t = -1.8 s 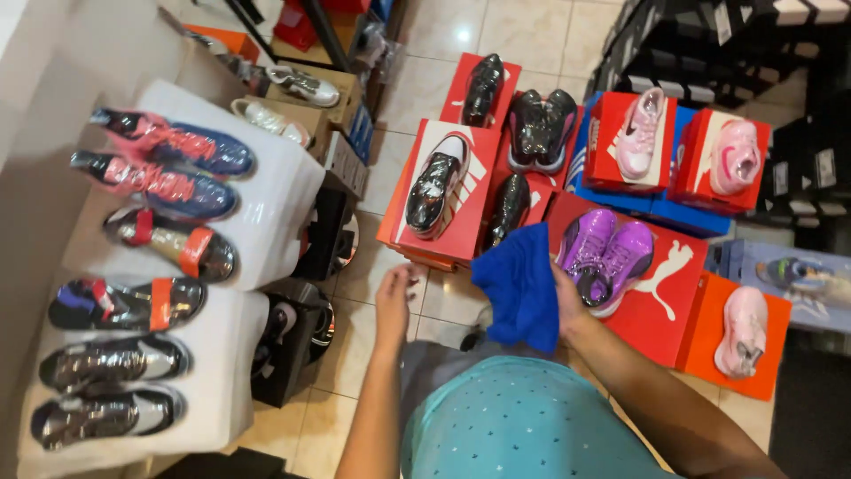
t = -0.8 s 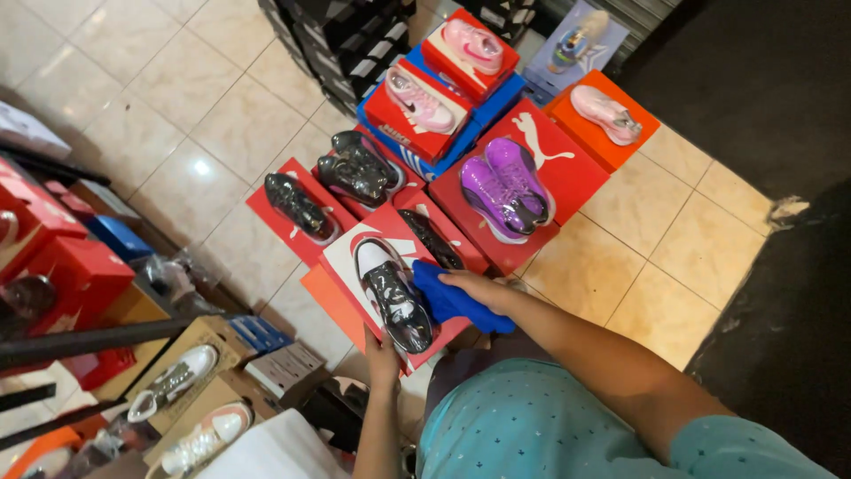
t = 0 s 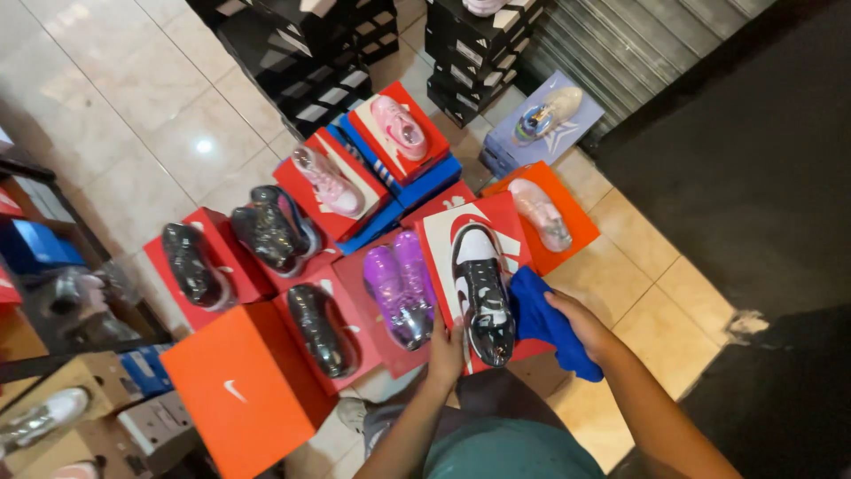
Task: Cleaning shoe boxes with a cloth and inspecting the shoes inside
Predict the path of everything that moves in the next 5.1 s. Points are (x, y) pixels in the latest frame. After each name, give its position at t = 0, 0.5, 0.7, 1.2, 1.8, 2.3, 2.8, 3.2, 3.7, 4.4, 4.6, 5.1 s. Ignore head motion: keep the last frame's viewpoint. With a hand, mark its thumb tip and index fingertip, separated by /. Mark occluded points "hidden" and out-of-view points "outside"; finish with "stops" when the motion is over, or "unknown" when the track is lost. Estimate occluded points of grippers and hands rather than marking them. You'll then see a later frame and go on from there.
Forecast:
blue cloth: (548, 319) (546, 282) (537, 273) (543, 259) (414, 302) (434, 349) (351, 301) outside outside outside outside (230, 427)
red and cream Nike shoe box: (481, 282) (495, 256) (489, 253) (478, 252) stops
black and white sneaker: (483, 293) (496, 265) (489, 263) (478, 259) stops
pair of purple sneakers: (400, 289) (400, 289) (400, 289) (400, 289) (404, 283) (355, 332) (259, 417) outside outside outside outside outside
left hand: (461, 318)/(437, 300) (479, 284)/(459, 279) (472, 278)/(453, 273) (431, 320)/(428, 309) (397, 303)/(385, 304) (266, 382)/(283, 350) outside/(201, 475) outside outside outside outside outside
right hand: (545, 293)/(540, 290) (542, 261)/(543, 268) (529, 249)/(529, 252) (563, 240)/(549, 248) (402, 277)/(418, 269) (451, 310)/(432, 308) (331, 294)/(318, 307) (176, 473)/(171, 466) outside outside outside (207, 418)/(248, 378)

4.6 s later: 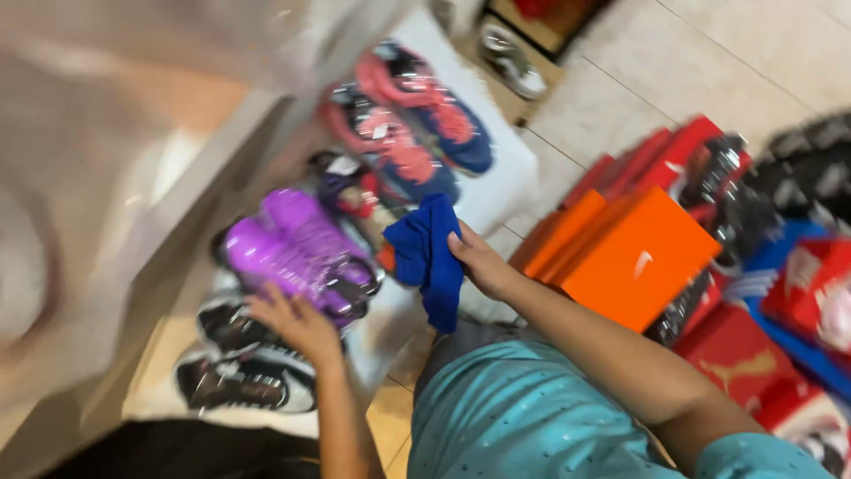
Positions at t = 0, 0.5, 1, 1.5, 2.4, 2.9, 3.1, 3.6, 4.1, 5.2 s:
blue cloth: (428, 255) (668, 303) (653, 254) (647, 261) (625, 237) (609, 251) (600, 262) (588, 270) (638, 258) (638, 204)
orange Nike shoe box: (638, 261) (638, 261) (638, 261) (638, 261) (638, 261) (638, 261) (638, 261) (638, 261) (638, 261) (622, 274)
left hand: (298, 293)/(268, 281) (558, 268)/(555, 253) (596, 251)/(580, 245) (594, 248)/(584, 242) (629, 253)/(614, 221) (614, 245)/(598, 239) (603, 255)/(587, 249) (594, 270)/(579, 256) (659, 272)/(664, 257) (606, 264)/(580, 248)
right hand: (449, 234)/(441, 211) (700, 294)/(701, 301) (618, 274)/(619, 248) (617, 276)/(619, 252) (649, 263)/(671, 249) (632, 268)/(669, 253) (634, 265)/(670, 252) (633, 264)/(670, 254) (669, 284)/(684, 263) (644, 204)/(640, 201)

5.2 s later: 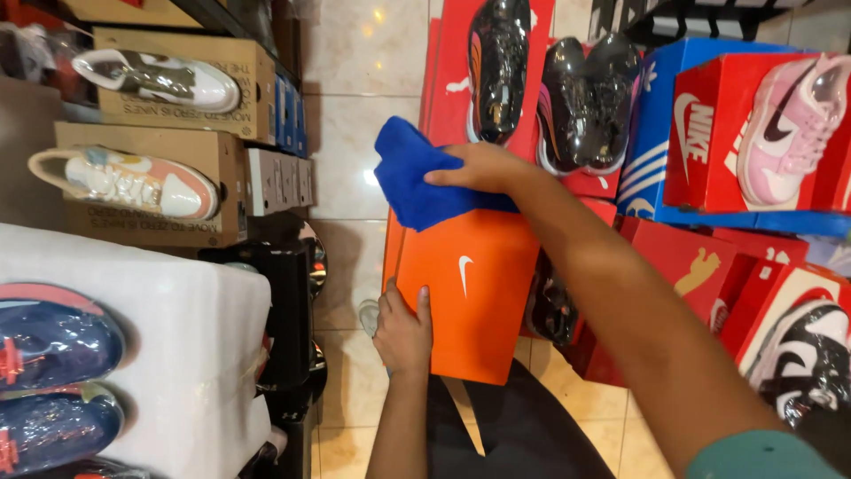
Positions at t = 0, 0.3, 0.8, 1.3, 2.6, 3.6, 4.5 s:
blue cloth: (425, 180) (484, 190) (459, 269) (454, 289) (495, 301) (449, 371) (511, 202)
left hand: (427, 289)/(391, 281) (425, 287)/(391, 281) (420, 297)/(396, 292) (404, 312)/(381, 296) (420, 291)/(392, 277) stops
right hand: (423, 185)/(433, 166) (494, 195)/(503, 179) (439, 299)/(431, 260) (431, 326)/(427, 283) (489, 317)/(509, 293) (413, 365)/(416, 357) (494, 214)/(542, 190)

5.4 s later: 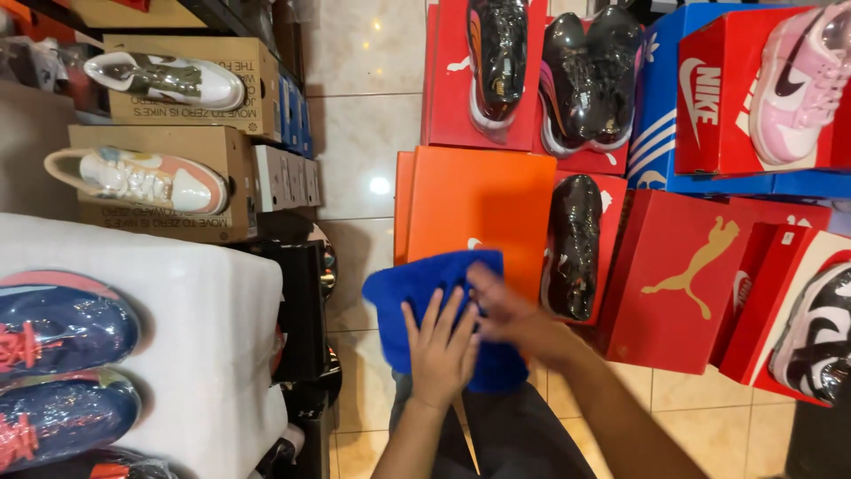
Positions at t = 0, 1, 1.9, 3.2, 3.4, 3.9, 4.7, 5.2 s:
blue cloth: (443, 317) (426, 340) (595, 306) (621, 242) (628, 329) (610, 248) (589, 309) (334, 346)
orange Nike shoe box: (476, 253) (487, 265) (519, 274) (510, 283) (515, 273) (532, 259) (549, 248) (471, 267)
left hand: (479, 335)/(475, 305) (389, 326)/(398, 301) (648, 314)/(656, 262) (668, 256)/(700, 199) (658, 337)/(683, 317) (665, 260)/(678, 205) (595, 342)/(650, 323) (291, 367)/(301, 379)
right hand: (482, 331)/(473, 279) (572, 282)/(568, 233) (671, 348)/(648, 309) (671, 353)/(649, 320) (677, 338)/(655, 308) (691, 329)/(661, 290) (721, 320)/(683, 272) (440, 304)/(494, 242)

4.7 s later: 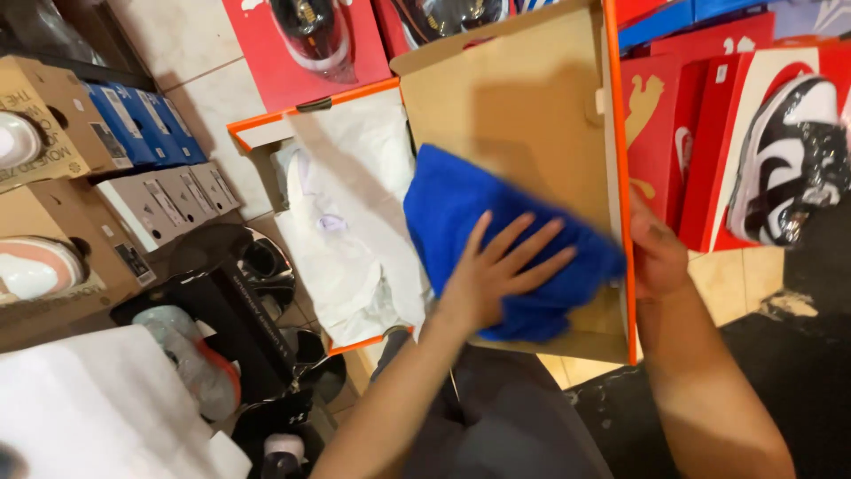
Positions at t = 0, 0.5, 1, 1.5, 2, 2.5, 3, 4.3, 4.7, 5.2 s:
blue cloth: (503, 250) (241, 391) (430, 405) (449, 463) (483, 473) (447, 390) (466, 388) (467, 394) (465, 393) (449, 428)
orange Nike shoe box: (432, 200) (288, 298) (329, 254) (324, 418) (417, 446) (399, 375) (392, 367) (396, 369) (395, 371) (394, 378)
left hand: (520, 283)/(569, 247) (196, 434)/(219, 437) (371, 346)/(369, 330) (394, 440)/(407, 421) (441, 465)/(450, 447) (421, 397)/(415, 400) (437, 371)/(427, 374) (442, 374)/(428, 377) (437, 369)/(427, 376) (419, 428)/(416, 401)
right hand: (638, 225)/(594, 172) (302, 328)/(315, 247) (367, 151)/(365, 85) (381, 289)/(354, 251) (426, 385)/(417, 358) (400, 321)/(398, 311) (386, 313)/(381, 303) (393, 323)/(388, 314) (394, 330)/(385, 312) (444, 458)/(439, 418)

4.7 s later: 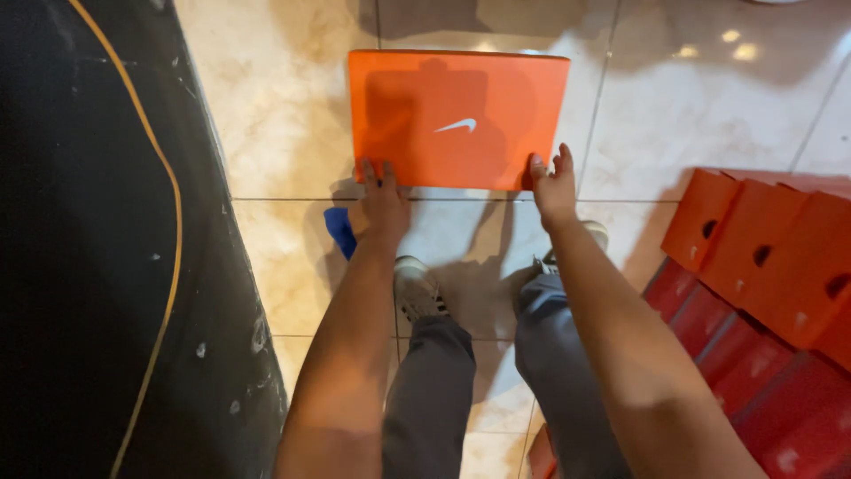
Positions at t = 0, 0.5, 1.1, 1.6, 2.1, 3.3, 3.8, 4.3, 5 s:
blue cloth: (340, 230) outside hidden outside outside outside outside outside outside
orange Nike shoe box: (457, 121) (441, 113) stops
orange Nike shoe box: (835, 306) (835, 306) (835, 306) (835, 306) (835, 306) outside outside outside outside
left hand: (399, 189)/(387, 162) outside unknown
right hand: (537, 155)/(565, 146) outside unknown

